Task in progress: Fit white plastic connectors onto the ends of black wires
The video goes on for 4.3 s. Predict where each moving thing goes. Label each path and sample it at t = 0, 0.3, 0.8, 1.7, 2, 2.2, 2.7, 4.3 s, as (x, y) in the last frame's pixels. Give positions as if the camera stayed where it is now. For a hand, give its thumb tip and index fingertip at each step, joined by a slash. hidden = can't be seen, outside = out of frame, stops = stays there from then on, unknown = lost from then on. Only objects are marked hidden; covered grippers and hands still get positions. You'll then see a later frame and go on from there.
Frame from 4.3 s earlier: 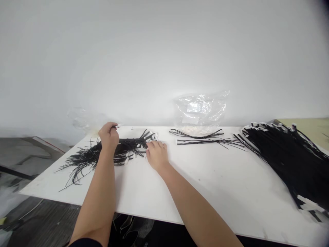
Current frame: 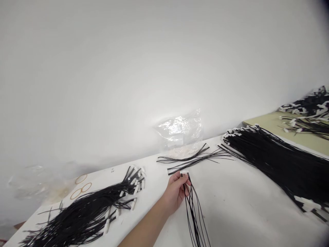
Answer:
black wire harness with white connector: (193, 209) (195, 208) (197, 209) (205, 212) (209, 210) (207, 211) (206, 213) (210, 222)
left hand: (189, 174)/(186, 177) (187, 174)/(183, 174) (183, 169)/(182, 168) (192, 182)/(185, 168) (192, 183)/(186, 168) (188, 175)/(190, 171) (185, 168)/(186, 171) (217, 216)/(212, 196)

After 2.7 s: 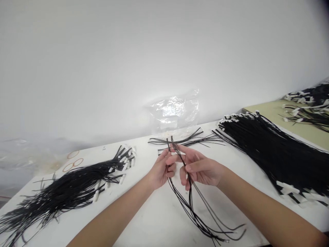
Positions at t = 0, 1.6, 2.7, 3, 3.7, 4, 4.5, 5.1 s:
black wire harness with white connector: (186, 193) (188, 202) (181, 191) (182, 194) (179, 191) (177, 192) stops
left hand: (172, 151)/(173, 154) (196, 196)/(194, 179) (166, 148)/(174, 151) (169, 149)/(171, 152) (174, 156)/(174, 157) stops
right hand: (186, 170)/(170, 149) (179, 162)/(172, 169) (181, 182)/(176, 183) (182, 166)/(178, 169) (175, 140)/(166, 134) (173, 141)/(162, 138) (176, 141)/(162, 135) (176, 137)/(172, 136)

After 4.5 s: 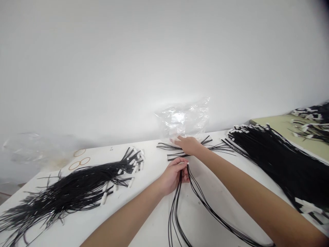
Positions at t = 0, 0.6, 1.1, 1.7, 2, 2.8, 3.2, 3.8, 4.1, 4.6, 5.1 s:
black wire harness with white connector: (191, 200) (191, 201) (192, 205) (181, 215) (187, 216) (189, 213) (189, 213) (190, 214) (191, 214) (190, 216) (189, 217)
small white plastic connector: hidden hidden (190, 151) (207, 207) (193, 157) hidden hidden hidden hidden hidden hidden
right hand: (186, 147)/(172, 140) (187, 142)/(182, 141) (191, 156)/(192, 156) (208, 213)/(202, 212) (191, 158)/(191, 158) (193, 176)/(192, 177) (191, 182)/(192, 185) (196, 175)/(192, 182) (197, 174)/(194, 181) (197, 173)/(193, 179) (194, 172)/(190, 178)

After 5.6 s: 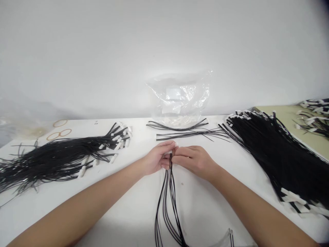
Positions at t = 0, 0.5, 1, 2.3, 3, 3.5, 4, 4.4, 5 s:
black wire harness with white connector: (168, 199) (171, 199) (177, 198) (175, 199) (172, 201) stops
right hand: (182, 156)/(177, 162) (179, 153)/(179, 155) (195, 143)/(191, 143) (203, 131)/(202, 139) (187, 145)/(189, 146) (187, 146)/(189, 147) (183, 150)/(186, 151) stops

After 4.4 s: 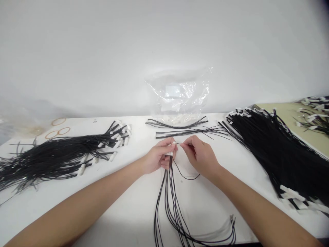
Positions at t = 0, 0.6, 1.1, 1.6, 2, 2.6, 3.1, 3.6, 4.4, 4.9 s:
right hand: (183, 146)/(186, 148) (183, 147)/(185, 148) (183, 148)/(185, 149) (184, 150)/(183, 149) (182, 159)/(177, 164) (183, 155)/(179, 160) (199, 131)/(195, 134) (262, 109)/(249, 114) (189, 151)/(186, 153) (187, 151)/(184, 153)

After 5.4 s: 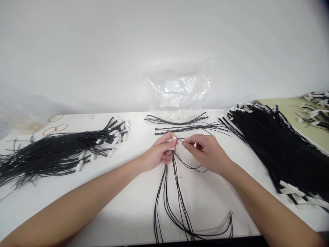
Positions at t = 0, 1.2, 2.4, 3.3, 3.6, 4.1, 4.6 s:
right hand: (186, 144)/(184, 150) (186, 144)/(185, 151) (184, 154)/(180, 157) (182, 151)/(178, 156) (182, 149)/(178, 155) (183, 148)/(179, 154) (216, 116)/(214, 118)

